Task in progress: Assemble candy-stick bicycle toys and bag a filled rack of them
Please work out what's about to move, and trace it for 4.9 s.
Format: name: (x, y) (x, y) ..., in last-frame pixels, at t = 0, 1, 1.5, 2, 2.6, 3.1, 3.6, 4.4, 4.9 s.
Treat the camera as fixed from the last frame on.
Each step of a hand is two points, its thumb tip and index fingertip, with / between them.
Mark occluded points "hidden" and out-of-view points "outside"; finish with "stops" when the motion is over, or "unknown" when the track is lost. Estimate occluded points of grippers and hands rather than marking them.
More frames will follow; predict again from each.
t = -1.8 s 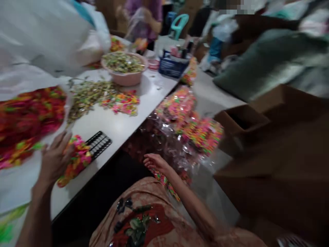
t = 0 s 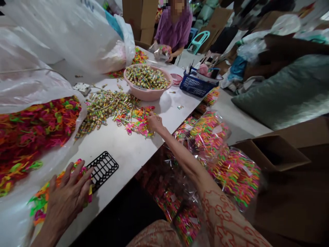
black plastic rack with toy bicycles: (82, 182) (78, 181) (72, 183) (69, 182) (74, 178) (76, 177) (79, 183) stops
green, yellow and pink toy bicycle: hidden (114, 161) (98, 158) (93, 160) (102, 160) (97, 181) hidden hidden hidden
left hand: (86, 183)/(94, 168) (84, 180)/(91, 172) (81, 178)/(82, 161) (82, 177)/(77, 158) (78, 179)/(77, 159) (79, 179)/(77, 159) (86, 179)/(89, 162) (84, 181)/(89, 166) (84, 183)/(80, 162)
right hand: (150, 122)/(147, 122) (113, 168)/(113, 165) (94, 166)/(93, 166) (90, 164)/(91, 166) (94, 169)/(95, 171) (96, 183)/(95, 187) (116, 150)/(113, 146) (116, 147)/(116, 149) (106, 156)/(105, 152)

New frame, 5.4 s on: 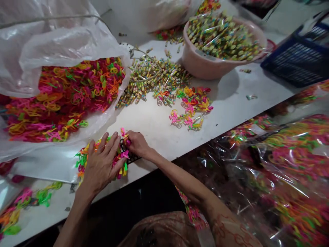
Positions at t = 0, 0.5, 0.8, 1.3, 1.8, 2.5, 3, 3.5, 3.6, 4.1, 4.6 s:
black plastic rack with toy bicycles: (110, 155) (117, 153) (117, 152) (114, 150) (115, 150) (115, 151) (114, 154) (110, 155) (110, 156) (114, 157) (110, 157)
pink and yellow toy bicycle: hidden (175, 117) (150, 125) (141, 139) hidden hidden hidden hidden hidden hidden hidden
yellow, pink and green toy bicycle: hidden hidden hidden hidden hidden (163, 121) (135, 128) hidden hidden hidden hidden
left hand: (121, 156)/(120, 135) (122, 150)/(127, 136) (127, 154)/(134, 148) (125, 152)/(128, 151) (128, 154)/(136, 139) (126, 142)/(128, 130) (126, 149)/(125, 129) (127, 151)/(131, 132) (126, 151)/(132, 133) (126, 150)/(131, 134) (130, 151)/(133, 144)
right hand: (123, 142)/(121, 142) (182, 115)/(177, 113) (156, 132)/(154, 132) (131, 148)/(134, 147) (127, 154)/(125, 153) (172, 126)/(169, 126) (130, 137)/(133, 136) (124, 141)/(123, 141) (128, 139)/(127, 138) (181, 112)/(176, 110) (171, 118)/(168, 117)

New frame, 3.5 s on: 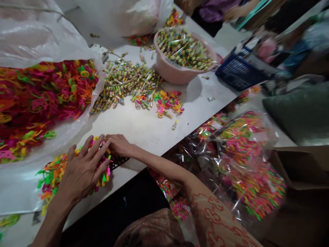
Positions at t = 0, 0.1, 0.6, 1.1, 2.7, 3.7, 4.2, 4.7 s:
black plastic rack with toy bicycles: (86, 168) (87, 169) (92, 169) (87, 170) (87, 176) (93, 164) (89, 165) (87, 164)
yellow and magenta toy bicycle: hidden hidden hidden hidden hidden (125, 136) (123, 138) (106, 143)
left hand: (106, 160)/(110, 140) (106, 160)/(111, 140) (106, 159)/(111, 141) (110, 160)/(114, 151) (101, 165)/(112, 154) (86, 165)/(93, 141) (100, 148)/(100, 135) (100, 150)/(103, 132)
right hand: (105, 149)/(104, 149) (108, 146)/(107, 145) (159, 115)/(155, 113) (151, 121)/(148, 120) unknown

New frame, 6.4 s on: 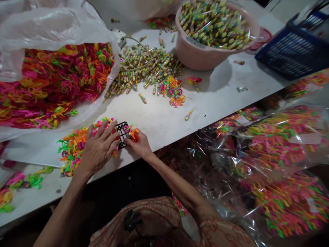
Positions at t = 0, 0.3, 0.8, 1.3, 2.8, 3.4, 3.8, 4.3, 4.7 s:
orange and magenta toy bicycle: (133, 134) (126, 139) hidden hidden hidden hidden hidden hidden hidden
orange and yellow toy bicycle: hidden hidden hidden (174, 81) (174, 81) (172, 82) (161, 99) (158, 98) (139, 126)
left hand: (117, 140)/(120, 134) (116, 140)/(121, 133) (118, 144)/(129, 132) (119, 143)/(129, 130) (123, 139)/(125, 123) (120, 140)/(123, 124) (120, 140)/(125, 123) (120, 138)/(122, 135) (121, 137)/(122, 135)
right hand: (125, 138)/(128, 135) (122, 141)/(124, 141) (133, 134)/(130, 130) (174, 102)/(167, 100) (174, 97)/(169, 95) (180, 88)/(177, 86) (163, 106)/(167, 106) (161, 108)/(158, 108) (130, 135)/(134, 133)

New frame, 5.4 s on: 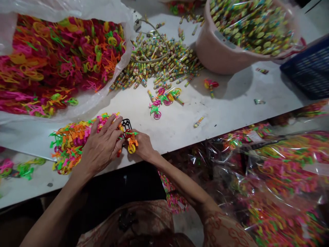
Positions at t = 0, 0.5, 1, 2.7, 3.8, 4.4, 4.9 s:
orange and yellow toy bicycle: (132, 141) (124, 140) hidden hidden hidden hidden hidden
green and red toy bicycle: (163, 97) (163, 97) (163, 97) (125, 120) hidden hidden hidden
green and yellow toy bicycle: (174, 95) (174, 95) (175, 97) (159, 102) (142, 135) (130, 141) hidden
left hand: (123, 139)/(127, 132) (122, 140)/(127, 126) (121, 138)/(129, 126) (121, 134)/(126, 114) (126, 137)/(132, 124) (127, 138)/(134, 126) (124, 134)/(133, 122)
right hand: (126, 142)/(125, 142) (126, 142)/(122, 141) (174, 98)/(168, 97) (123, 125)/(121, 126) (131, 139)/(134, 138) (130, 142)/(128, 142) (194, 91)/(193, 88)

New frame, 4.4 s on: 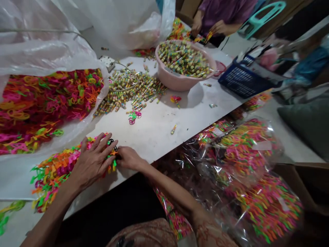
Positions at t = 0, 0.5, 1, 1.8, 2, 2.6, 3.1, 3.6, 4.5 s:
pink, red and orange toy bicycle: (176, 99) (176, 99) (161, 108) (116, 136) (109, 137) hidden hidden hidden hidden
green toy bicycle with pink wheels: (135, 117) (135, 117) (135, 117) (135, 117) (135, 117) (135, 116) (139, 132) (145, 141) (146, 148)
small candy stick: hidden hidden hidden hidden hidden (143, 112) (148, 112) (151, 140) (153, 150)
left hand: (113, 155)/(118, 143) (110, 151)/(117, 140) (112, 152)/(112, 142) (113, 151)/(114, 138) (113, 150)/(114, 133) (133, 118)/(130, 111) (140, 128)/(137, 130) (145, 141)/(141, 139) (149, 147)/(143, 147)
right hand: (118, 159)/(116, 159) (163, 107)/(162, 104) (159, 117)/(159, 114) (110, 141)/(113, 142) (111, 144)/(109, 144) (149, 110)/(144, 110) (150, 115)/(148, 111) (150, 140)/(150, 137) (150, 149)/(151, 146)

